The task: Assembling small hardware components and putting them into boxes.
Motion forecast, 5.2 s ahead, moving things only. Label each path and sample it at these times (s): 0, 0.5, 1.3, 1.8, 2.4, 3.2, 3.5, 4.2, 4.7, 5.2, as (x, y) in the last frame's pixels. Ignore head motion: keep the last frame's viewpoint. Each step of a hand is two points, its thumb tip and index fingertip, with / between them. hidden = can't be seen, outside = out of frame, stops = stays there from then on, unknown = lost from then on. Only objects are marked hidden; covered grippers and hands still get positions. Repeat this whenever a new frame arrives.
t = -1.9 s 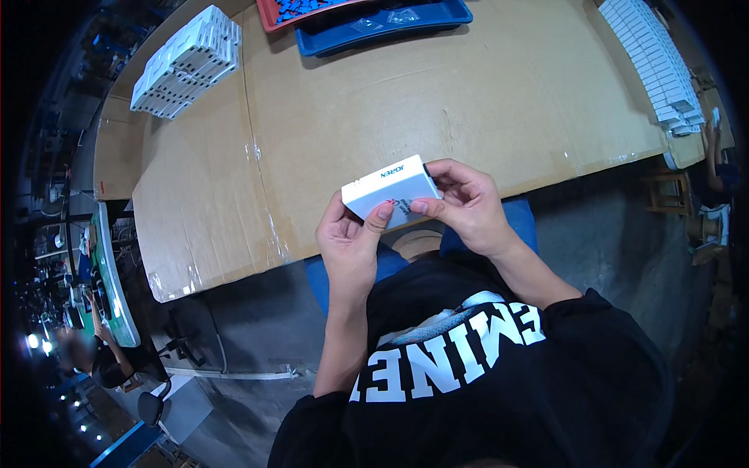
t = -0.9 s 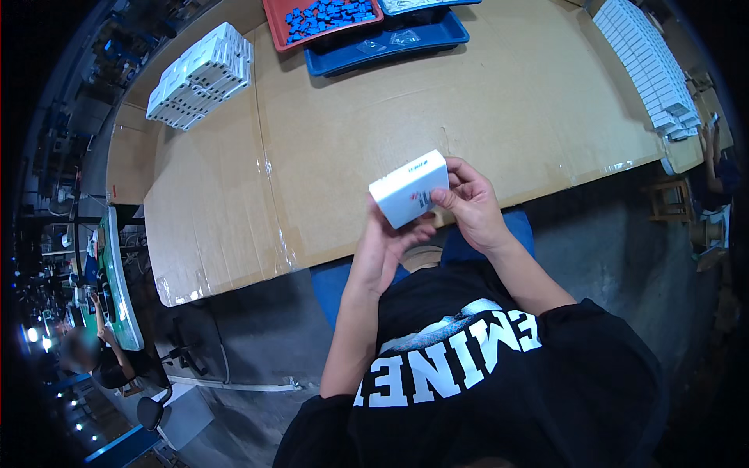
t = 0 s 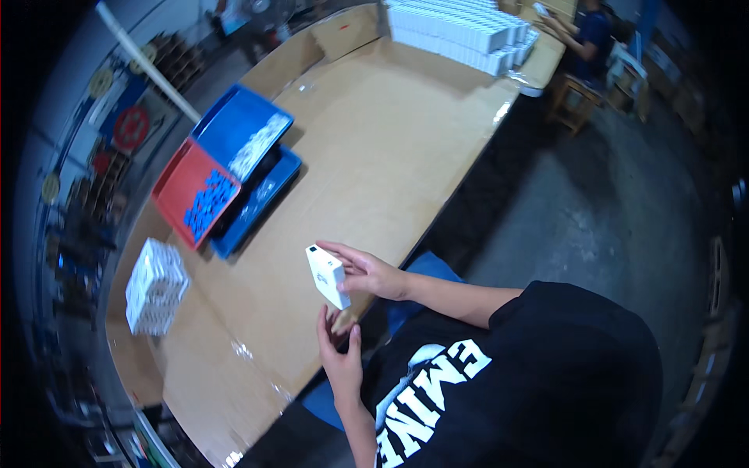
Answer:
white plastic box with logo: (328, 276) (452, 157) (524, 16) (513, 19) hidden hidden hidden hidden hidden hidden
left hand: (357, 328)/(325, 307) (386, 291)/(372, 267) (475, 152)/(469, 133) (477, 162)/(458, 141) (489, 169)/(474, 145) (481, 159)/(461, 141) (487, 156)/(467, 141) (369, 274)/(368, 269) (246, 351)/(241, 345) (221, 378)/(208, 381)
right hand: (339, 284)/(322, 250) (463, 145)/(452, 150) (532, 18)/(533, 15) (518, 15)/(526, 11) (523, 5)/(526, 7) (500, 16)/(501, 14) (447, 69)/(441, 67) (389, 218)/(385, 219) (330, 260)/(330, 257) (185, 260)/(185, 252)

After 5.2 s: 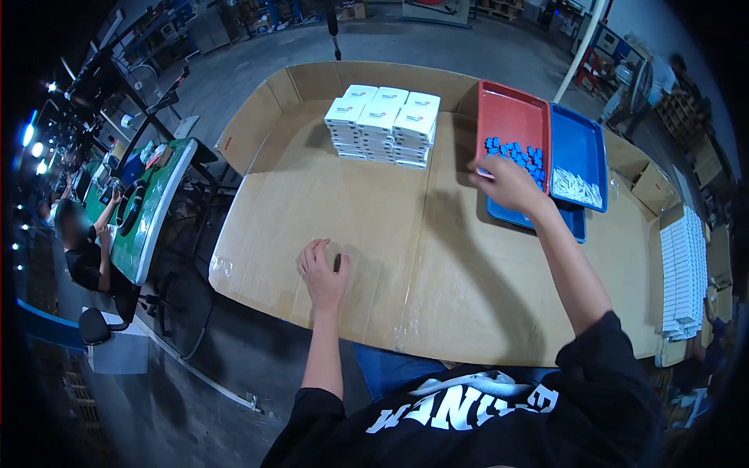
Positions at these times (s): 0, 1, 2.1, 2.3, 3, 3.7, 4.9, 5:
white plastic box base: (344, 115) (334, 106) (493, 308) (508, 324) (500, 342) (500, 346) (488, 339) (490, 338)
white square box lid: (345, 109) (336, 99) (501, 311) (514, 325) (508, 343) (507, 347) (496, 341) (498, 340)
left hand: (343, 256)/(327, 243) (353, 255)/(332, 241) (503, 320)/(498, 297) (518, 347)/(507, 302) (492, 330)/(505, 328) (492, 338)/(500, 336) (482, 324)/(487, 323) (485, 325)/(492, 326)
right hand: (476, 179)/(475, 170) (341, 123)/(342, 91) (515, 319)/(527, 290) (517, 330)/(518, 300) (493, 366)/(509, 324) (504, 377)/(512, 327) (491, 363)/(494, 320) (491, 360)/(496, 319)

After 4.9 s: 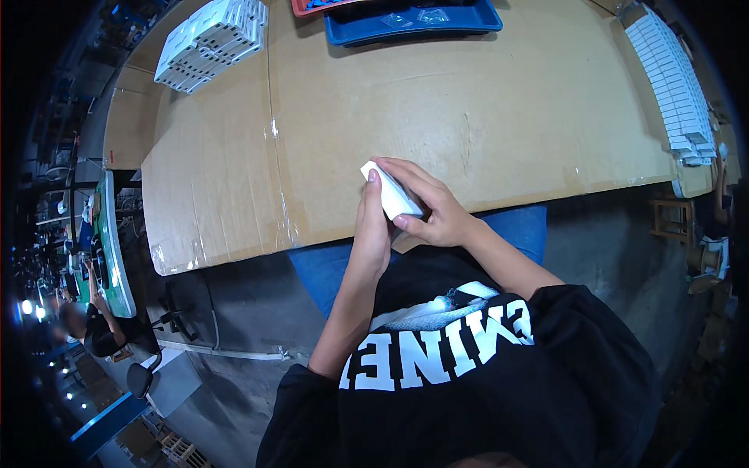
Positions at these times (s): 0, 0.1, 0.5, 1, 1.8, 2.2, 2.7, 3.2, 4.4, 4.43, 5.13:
white plastic box base: (387, 192) (390, 190) (397, 187) (394, 186) (361, 172) (364, 187) (358, 184) (361, 197) (355, 196) (356, 191) (380, 218)
white square box lid: (398, 191) (401, 188) (406, 186) (406, 184) (372, 173) (375, 186) (371, 183) (371, 194) (369, 193) (369, 190) (399, 213)
left hand: (368, 174)/(393, 171) (370, 174)/(400, 172) (381, 172)/(411, 172) (383, 172)/(409, 169) (362, 176)/(346, 151) (363, 189)/(346, 152) (359, 189)/(337, 147) (388, 226)/(327, 156) (349, 227)/(348, 159) (350, 224)/(347, 156) (346, 188)/(404, 169)
right hand: (396, 224)/(381, 163) (396, 220)/(384, 161) (399, 213)/(390, 158) (414, 213)/(396, 158) (385, 207)/(375, 172) (389, 213)/(378, 175) (390, 208)/(375, 173) (378, 204)/(369, 176) (379, 210)/(370, 174) (381, 205)/(372, 173) (397, 253)/(379, 182)

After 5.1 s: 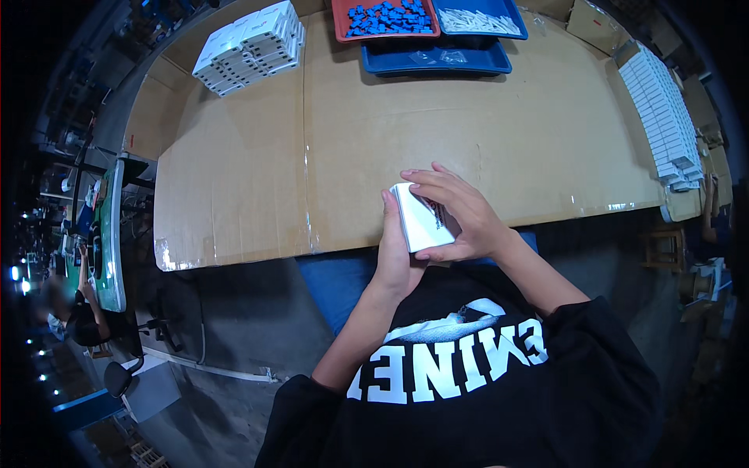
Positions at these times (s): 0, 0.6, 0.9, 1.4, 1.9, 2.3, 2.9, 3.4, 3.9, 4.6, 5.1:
white plastic box base: (407, 221) (434, 205) (402, 198) (416, 189) (418, 195) (415, 201) (424, 193) (414, 198) (413, 193) (406, 196) (392, 207)
white square box lid: (424, 218) (449, 203) (419, 198) (434, 194) (434, 196) (428, 199) (440, 191) (429, 197) (428, 191) (421, 192) (406, 202)
left hand: (379, 192)/(428, 183) (444, 212)/(434, 186) (399, 191)/(415, 185) (420, 182)/(424, 180) (419, 188)/(430, 190) (419, 198)/(397, 166) (425, 209)/(391, 158) (411, 205)/(387, 165) (417, 211)/(389, 162) (429, 220)/(373, 155) (406, 230)/(380, 175)
right hand: (419, 255)/(411, 187) (473, 199)/(436, 174) (439, 223)/(433, 187) (439, 216)/(437, 191) (440, 221)/(437, 198) (449, 199)/(432, 194) (438, 224)/(433, 175) (428, 240)/(425, 186) (431, 225)/(425, 185) (435, 192)/(411, 177) (403, 220)/(397, 182)

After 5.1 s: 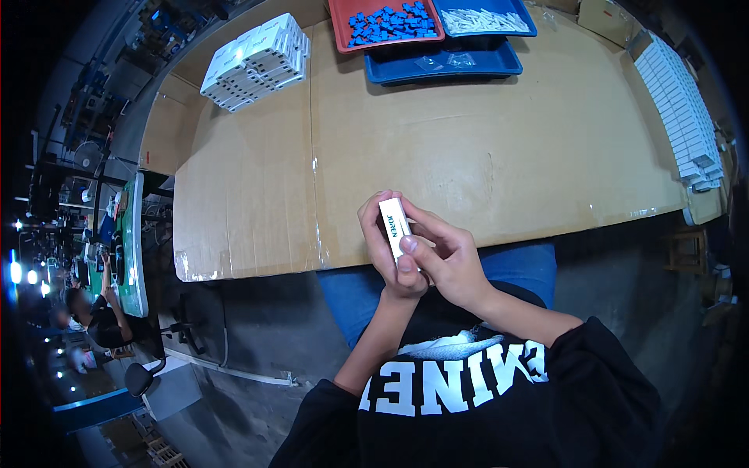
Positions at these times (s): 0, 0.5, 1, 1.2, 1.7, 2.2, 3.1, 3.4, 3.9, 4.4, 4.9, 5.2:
white plastic box base: (394, 228) (390, 232) (410, 236) (416, 250) (410, 227) (385, 219) (397, 172) stops
white square box lid: (405, 225) (404, 227) (418, 232) (427, 250) (452, 181) (460, 203) (448, 153) stops
small clear plastic bag: (461, 60) (461, 60) (461, 60) (461, 60) (461, 60) (461, 60) (461, 60) (469, 55) (438, 120) (417, 146) (404, 149) (406, 148)
left hand: (405, 254)/(383, 194) (384, 250)/(379, 192) (385, 209)/(426, 195) (390, 225)/(431, 213) (374, 216)/(398, 196) (374, 240)/(374, 220) (397, 192)/(374, 169) (399, 193)/(364, 165) (404, 161)/(411, 149) (414, 140)/(420, 135) (398, 145)/(404, 134) (401, 149)/(416, 146)
right hand: (404, 242)/(400, 201) (405, 240)/(398, 204) (416, 274)/(402, 204) (419, 287)/(398, 224) (441, 192)/(446, 161) (455, 243)/(462, 223) (460, 61)/(478, 55) (474, 65)/(483, 62) (462, 125)/(456, 124) (435, 155)/(430, 151) (428, 166)/(418, 165) (430, 152)/(422, 137)

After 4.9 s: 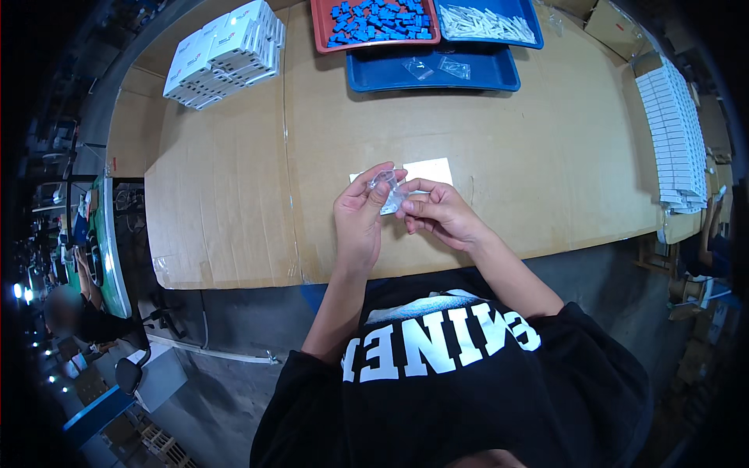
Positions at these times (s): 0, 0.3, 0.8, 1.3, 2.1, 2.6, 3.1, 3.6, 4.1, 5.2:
small clear plastic bag: (387, 193) (389, 193) (395, 223) (411, 264) (425, 286) (418, 274) (405, 236) (374, 240) (376, 234) (380, 229)
small white plastic pieces: hidden hidden hidden hidden hidden hidden hidden hidden (505, 31) (505, 16)
left hand: (380, 182)/(386, 163) (382, 184)/(398, 174) (390, 194)/(410, 201) (393, 209)/(425, 216) (405, 224)/(437, 234) (406, 215)/(436, 230) (384, 203)/(416, 216) (356, 215)/(390, 224) (360, 210)/(392, 220) (365, 207)/(396, 216)
right hand: (409, 199)/(399, 193) (413, 193)/(406, 173) (398, 213)/(399, 213) (399, 228)/(399, 234) (414, 250)/(434, 259) (408, 242)/(421, 256) (434, 188)/(424, 197) (514, 44)/(509, 42) (513, 31)/(508, 26) (502, 22)/(503, 20)

